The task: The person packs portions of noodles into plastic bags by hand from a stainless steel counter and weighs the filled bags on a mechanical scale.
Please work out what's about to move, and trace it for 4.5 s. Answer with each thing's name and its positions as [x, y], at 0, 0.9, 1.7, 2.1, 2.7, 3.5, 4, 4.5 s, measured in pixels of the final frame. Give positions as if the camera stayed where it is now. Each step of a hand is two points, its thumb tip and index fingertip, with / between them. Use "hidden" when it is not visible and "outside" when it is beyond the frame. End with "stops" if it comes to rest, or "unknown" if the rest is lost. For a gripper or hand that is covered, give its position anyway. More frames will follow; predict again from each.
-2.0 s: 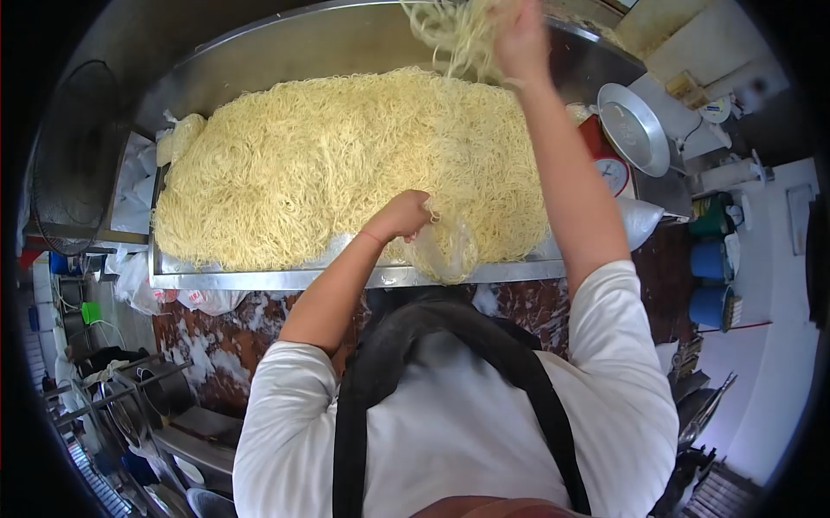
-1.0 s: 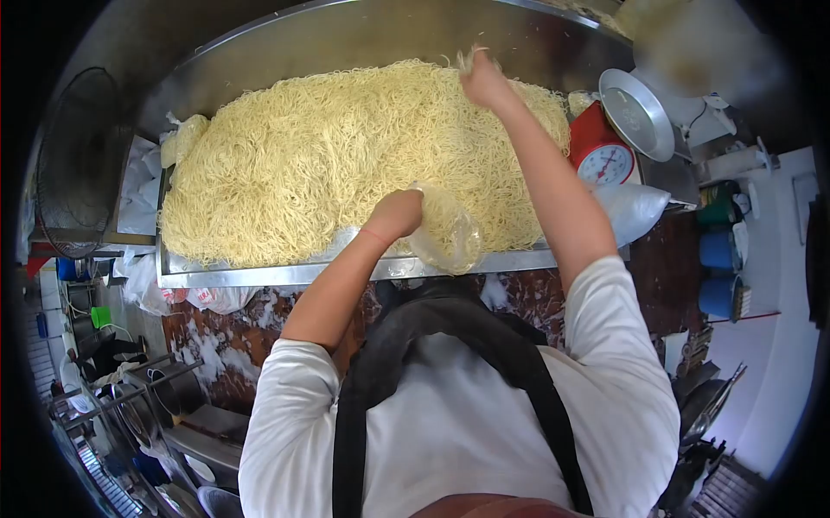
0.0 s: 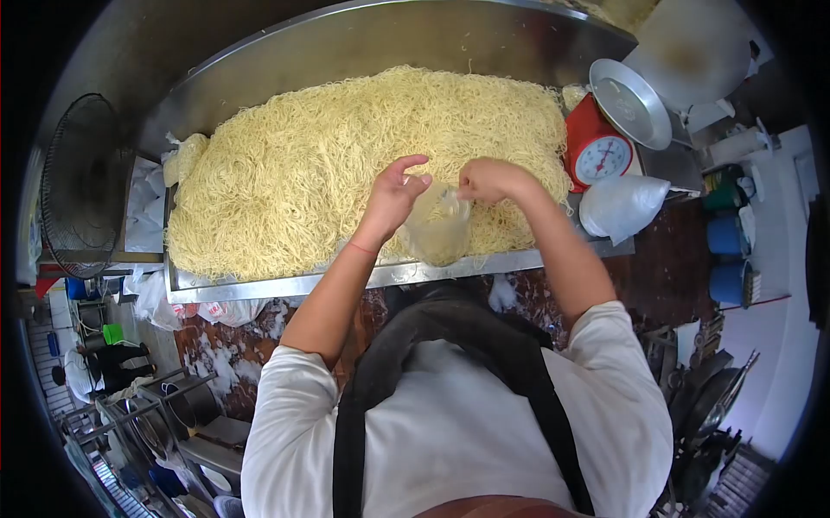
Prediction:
clear plastic noodle bag: [437, 225] [405, 199] [411, 194] [604, 88] [674, 120] [673, 123] [442, 204] [433, 211]
left hand: [426, 175]/[426, 165] [408, 164]/[407, 164] [356, 150]/[365, 158] outside [658, 61]/[640, 64] [684, 75]/[679, 87] [440, 202]/[432, 175] [425, 180]/[432, 182]
right hand: [460, 198]/[463, 186] [407, 118]/[414, 135] [463, 163]/[460, 162] [683, 42]/[676, 32] [666, 212]/[670, 196] [636, 154]/[687, 142] [441, 203]/[438, 191] [419, 231]/[434, 207]

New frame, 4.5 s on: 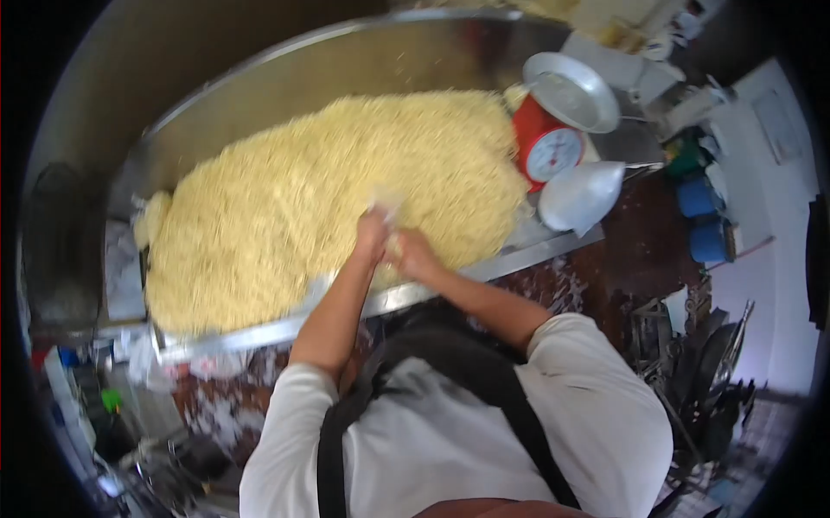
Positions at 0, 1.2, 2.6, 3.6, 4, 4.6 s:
clear plastic noodle bag: [392, 238] [382, 259] [368, 244] [320, 260] [317, 268] [317, 260]
left hand: [379, 209]/[386, 210] [362, 244]/[369, 239] [350, 223]/[376, 215] [325, 289]/[320, 282] stops
right hand: [381, 260]/[392, 234] [379, 284]/[381, 239] [360, 233]/[353, 226] [319, 279]/[311, 269] [315, 269]/[310, 262] [313, 275]/[309, 272]

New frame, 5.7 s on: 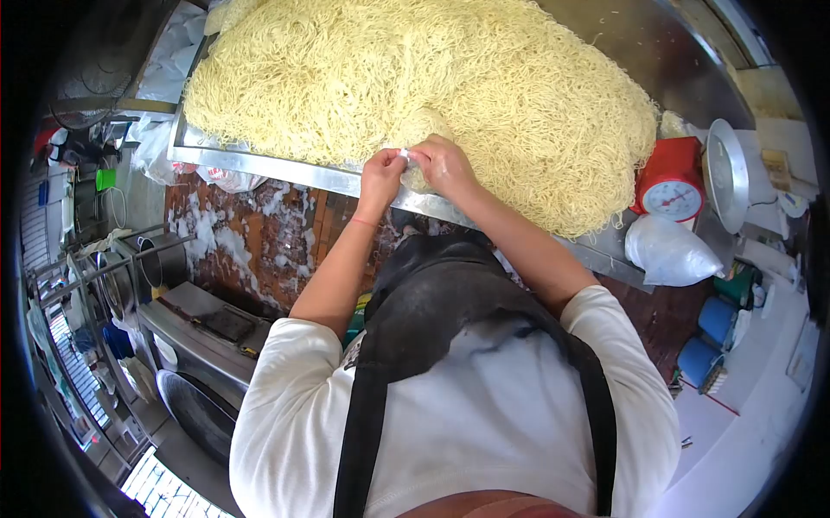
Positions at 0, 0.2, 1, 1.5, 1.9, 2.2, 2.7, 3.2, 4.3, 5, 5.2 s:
clear plastic noodle bag: [420, 136] [421, 137] [424, 134] [268, 7] outside stops
clear plastic noodle bag: hidden hidden hidden hidden hidden hidden [689, 264] [712, 288] [502, 123] outside outside
handful of yellow noodles: hidden hidden hidden hidden hidden hidden hidden hidden hidden [701, 114] [756, 130]
left hand: [402, 160]/[404, 158] [404, 159]/[407, 157] [420, 164]/[423, 156] outside unknown
right hand: [412, 159]/[416, 150] [415, 163]/[416, 155] [416, 153]/[420, 153] [556, 120]/[558, 111] [704, 271]/[712, 268] [709, 275]/[720, 279] [722, 270]/[723, 272] [677, 307]/[670, 307] [554, 129]/[574, 103] [767, 120]/[767, 104] unknown

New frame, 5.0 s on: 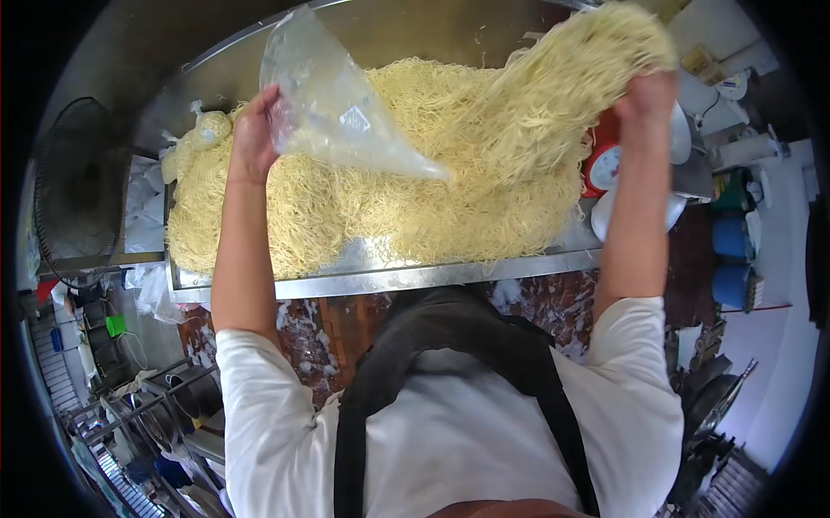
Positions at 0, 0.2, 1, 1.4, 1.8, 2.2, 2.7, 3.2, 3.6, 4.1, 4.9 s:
clear plastic noodle bag: [331, 106] [305, 48] [264, 39] [343, 41] [477, 129] [442, 116] [426, 152] [413, 151] [401, 157] [413, 164] [389, 173]
handful of yellow noodles: [571, 84] [610, 64] [631, 81] [620, 68] [489, 127] [445, 148] [426, 168] [413, 153] [406, 166] [400, 169] [386, 176]
left hand: [271, 89]/[290, 81] [236, 57]/[254, 38] [153, 91]/[181, 33] [264, 59]/[277, 46] [449, 79]/[439, 66] [430, 116]/[428, 109] [400, 179]/[398, 176] [438, 188]/[435, 184] [394, 178]/[392, 180] [422, 151]/[421, 150] [387, 167]/[384, 149]

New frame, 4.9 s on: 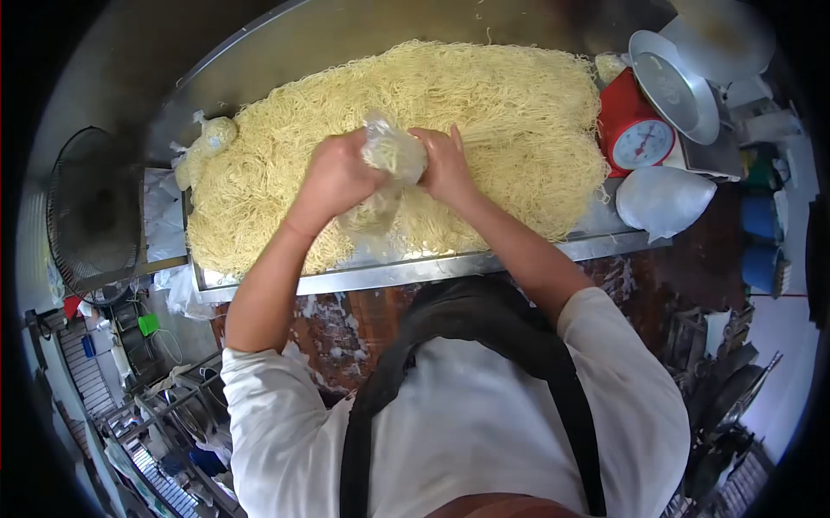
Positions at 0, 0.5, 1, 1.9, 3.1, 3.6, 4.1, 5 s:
clear plastic noodle bag: [383, 175] [395, 177] [413, 164] [403, 177] [412, 227] [414, 193] [406, 190] [397, 210]
handful of yellow noodles: [385, 175] [403, 171] [413, 164] [403, 180] [411, 237] [417, 199] [414, 206] [399, 221]
left hand: [379, 170]/[376, 150] [381, 169]/[387, 138] [413, 191]/[397, 169] [377, 153]/[384, 151] [412, 206]/[405, 179] [396, 196]/[372, 184] [383, 164]/[385, 163] [377, 177]/[391, 179]
right hand: [420, 172]/[421, 130] [577, 128]/[579, 128] [464, 171]/[452, 150] [426, 197]/[421, 169] [450, 143]/[448, 136] [511, 124]/[504, 94] [413, 189]/[416, 180] [411, 176]/[407, 149]

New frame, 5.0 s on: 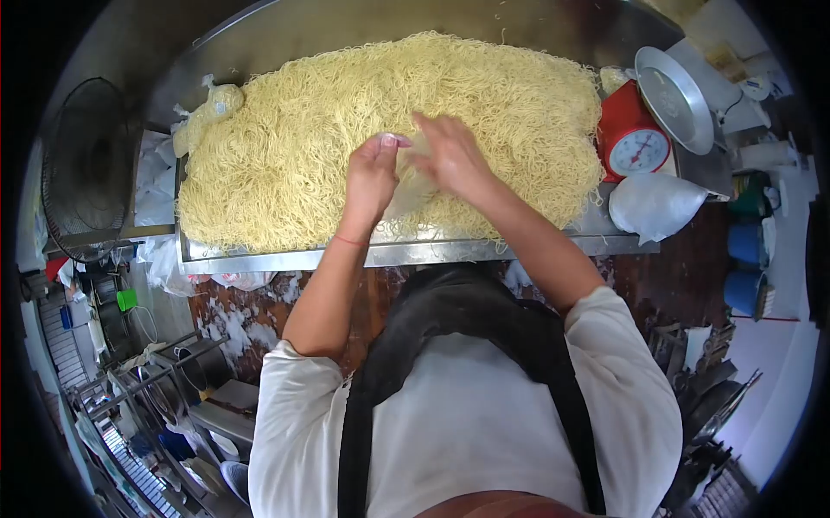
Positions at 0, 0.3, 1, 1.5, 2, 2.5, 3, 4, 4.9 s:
clear plastic noodle bag: [407, 179] [430, 187] [713, 123] [720, 127] [711, 122] [643, 155] [509, 195] [454, 174] [461, 142]
handful of yellow noodles: [409, 189] [429, 197] [710, 128] [716, 132] [706, 125] [636, 170] [503, 205] [458, 191] [459, 130]
left hand: [392, 144]/[405, 148] [375, 170]/[376, 169] [692, 68]/[685, 70] [721, 73]/[702, 67] [703, 78]/[691, 76] [622, 53]/[620, 75] [455, 162]/[461, 175] [448, 148]/[453, 146] [457, 153]/[473, 154]
right hand: [423, 149]/[422, 123] [479, 146]/[475, 144] [722, 195]/[735, 179] [660, 240]/[661, 223] [650, 245]/[653, 226] [654, 181]/[658, 173] [522, 205]/[540, 162] [449, 211]/[476, 172] [474, 195]/[470, 188]

